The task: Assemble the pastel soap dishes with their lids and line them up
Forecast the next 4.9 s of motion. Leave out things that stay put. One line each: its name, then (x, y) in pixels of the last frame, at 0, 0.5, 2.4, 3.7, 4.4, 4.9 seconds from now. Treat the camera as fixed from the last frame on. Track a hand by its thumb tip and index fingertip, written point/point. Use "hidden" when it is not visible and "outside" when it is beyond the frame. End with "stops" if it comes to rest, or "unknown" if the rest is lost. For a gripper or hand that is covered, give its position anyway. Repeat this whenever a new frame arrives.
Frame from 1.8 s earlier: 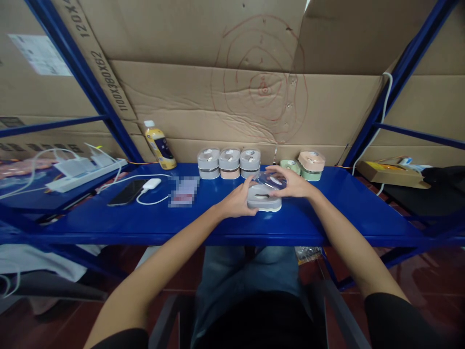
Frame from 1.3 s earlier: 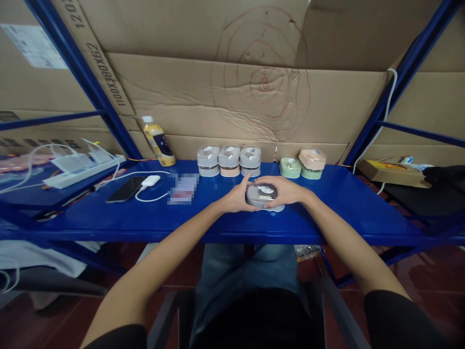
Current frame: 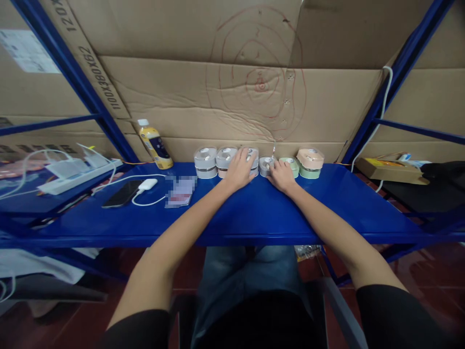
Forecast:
grey soap dish: (248, 159) (253, 166) (256, 195) (251, 196) (251, 196) (255, 196)
clear plastic lid: (250, 154) (254, 160) hidden (251, 191) (251, 191) (255, 190)
left hand: (254, 175)/(256, 156) (255, 179)/(258, 162) (251, 202)/(253, 194) (255, 208)/(251, 182) (253, 209)/(249, 185) (249, 206)/(247, 181)
right hand: (267, 176)/(269, 170) (276, 162)/(277, 162) unknown

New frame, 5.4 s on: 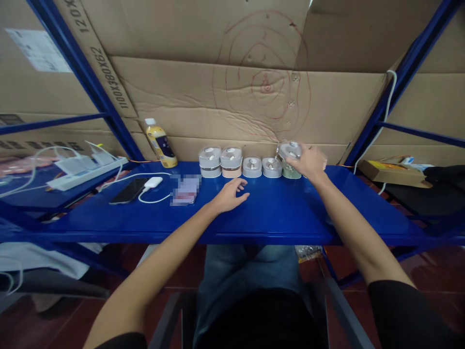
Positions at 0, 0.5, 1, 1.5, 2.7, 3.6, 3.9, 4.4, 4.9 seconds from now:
grey soap dish: (252, 170) (252, 170) (252, 170) (255, 182) (254, 183) (258, 193) stops
clear plastic lid: (252, 163) (252, 163) (252, 163) (254, 176) (280, 166) (270, 175) (260, 189) stops
left hand: (249, 194)/(248, 186) (250, 196)/(249, 189) (250, 196)/(249, 190) (246, 190)/(245, 179) (251, 192)/(251, 186) (256, 208)/(251, 180) (259, 210)/(250, 170) stops
right hand: (286, 158)/(299, 147) (282, 159)/(298, 151) (262, 170)/(267, 155) (249, 176)/(256, 171) (277, 174)/(279, 163) (268, 189)/(265, 169) (261, 206)/(252, 182) stops

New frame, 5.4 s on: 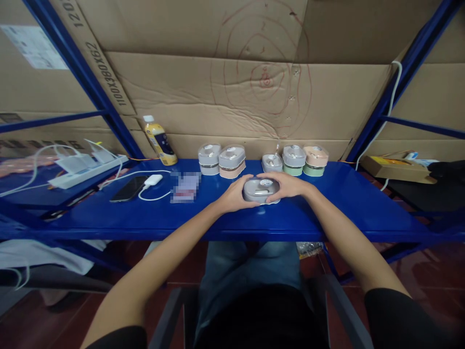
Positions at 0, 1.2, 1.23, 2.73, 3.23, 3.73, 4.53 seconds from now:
grey soap dish: (261, 192) (252, 166) stops
grey soap dish: (232, 159) (231, 158) (231, 158) (261, 194) (248, 170) (262, 192) (259, 190)
clear plastic lid: (262, 186) (252, 161) stops
clear plastic lid: (232, 153) (232, 152) (232, 152) (279, 167) (284, 160) (290, 159) (259, 184)
left hand: (260, 206)/(255, 177) (238, 171)/(235, 150) (238, 171)/(235, 151) (255, 206)/(260, 179) (246, 179)/(246, 173) (255, 204)/(260, 193) (259, 203)/(254, 170)
right hand: (267, 204)/(255, 177) (252, 174)/(253, 163) (251, 174)/(253, 162) (270, 171)/(269, 168) (279, 155)/(277, 163) (286, 151)/(282, 151) (258, 201)/(251, 175)

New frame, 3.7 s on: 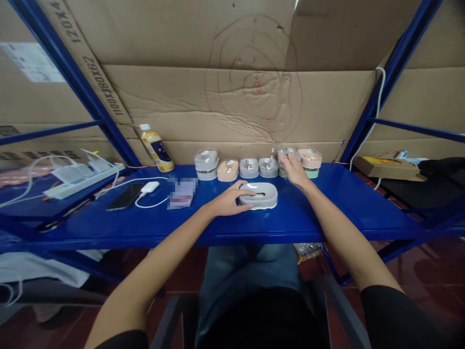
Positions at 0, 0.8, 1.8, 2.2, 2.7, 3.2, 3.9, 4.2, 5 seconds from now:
grey soap dish: (258, 195) (254, 193) (256, 193) (257, 196) (251, 182) (267, 158) stops
pink soap dish: (228, 172) (228, 172) (228, 172) (228, 172) (228, 172) (228, 172) (227, 172) (229, 177) (255, 196)
clear plastic lid: (283, 162) (255, 187) (256, 188) (257, 190) (250, 176) (266, 153) stops
clear plastic lid: (228, 166) (228, 166) (228, 166) (228, 166) (228, 166) (228, 166) (228, 170) (229, 172) (256, 187)
left hand: (252, 207)/(256, 197) (256, 206)/(250, 174) (255, 209)/(251, 178) (255, 210)/(255, 182) (248, 194)/(243, 169) (274, 163)/(258, 150) (253, 168)/(245, 158) (239, 189)/(230, 174) (257, 211)/(245, 174)
right hand: (280, 154)/(276, 154) (255, 204)/(247, 179) (257, 204)/(249, 181) (262, 209)/(249, 183) (284, 153)/(275, 152) (308, 140)/(290, 152) (300, 142)/(288, 156) (295, 144)/(285, 158) (256, 204)/(248, 180)

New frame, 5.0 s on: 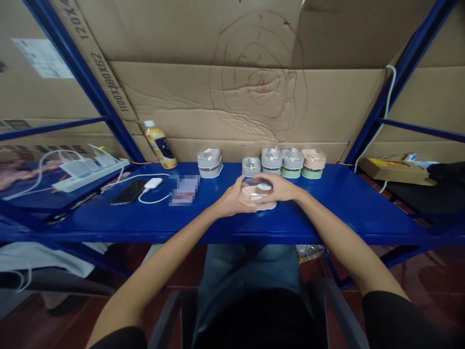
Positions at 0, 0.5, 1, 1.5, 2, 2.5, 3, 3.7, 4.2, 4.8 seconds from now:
pink soap dish: (256, 196) (255, 187) (252, 189) (261, 199) (258, 201) (254, 200) (235, 167) (253, 159) stops
grey soap dish: (209, 160) (209, 160) (209, 160) (209, 160) (209, 160) (209, 160) (209, 160) (209, 160) (211, 158) (239, 160)
clear plastic lid: (258, 187) (279, 166) (281, 168) (275, 168) (260, 189) (255, 194) (235, 162) (252, 153) stops
clear plastic lid: (209, 154) (209, 154) (209, 154) (209, 154) (209, 154) (209, 154) (209, 154) (209, 154) (212, 154) (238, 156)
left hand: (258, 211)/(248, 173) (251, 196)/(253, 190) (248, 200)/(249, 192) (255, 212)/(256, 186) (258, 216)/(248, 180) (253, 215)/(250, 184) (237, 180)/(222, 159) (260, 171)/(242, 150) (224, 164)/(207, 147) (239, 173)/(234, 149)
right hand: (257, 204)/(250, 179) (270, 170)/(272, 163) (271, 167)/(272, 164) (267, 172)/(268, 167) (260, 204)/(253, 183) (258, 213)/(246, 185) (302, 143)/(287, 150) (294, 147)/(285, 158) (289, 150)/(281, 160) (271, 163)/(273, 160)

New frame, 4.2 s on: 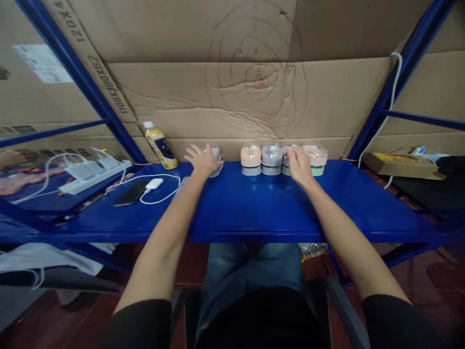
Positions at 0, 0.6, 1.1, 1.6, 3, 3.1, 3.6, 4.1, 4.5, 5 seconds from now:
grey soap dish: (210, 157) (237, 158) (258, 193) (260, 194) (256, 193) (256, 194) (253, 197) (228, 194) (226, 177) (230, 167)
clear plastic lid: (211, 152) (236, 154) (258, 186) (283, 167) (258, 186) (258, 188) (255, 190) (229, 188) (227, 171) (231, 160)
left hand: (224, 162)/(207, 146) (238, 171)/(233, 147) (257, 209)/(260, 172) (253, 206)/(263, 195) (258, 209)/(255, 171) (259, 210)/(255, 170) (255, 211)/(255, 177) (225, 207)/(224, 185) (230, 186)/(228, 175) (228, 166)/(224, 159)
right hand: (288, 146)/(281, 157) (270, 160)/(272, 157) (256, 203)/(248, 172) (273, 175)/(277, 165) (257, 201)/(251, 178) (254, 206)/(248, 181) (252, 189)/(248, 177) (272, 161)/(265, 168) (267, 164)/(265, 174) (266, 165)/(264, 176)

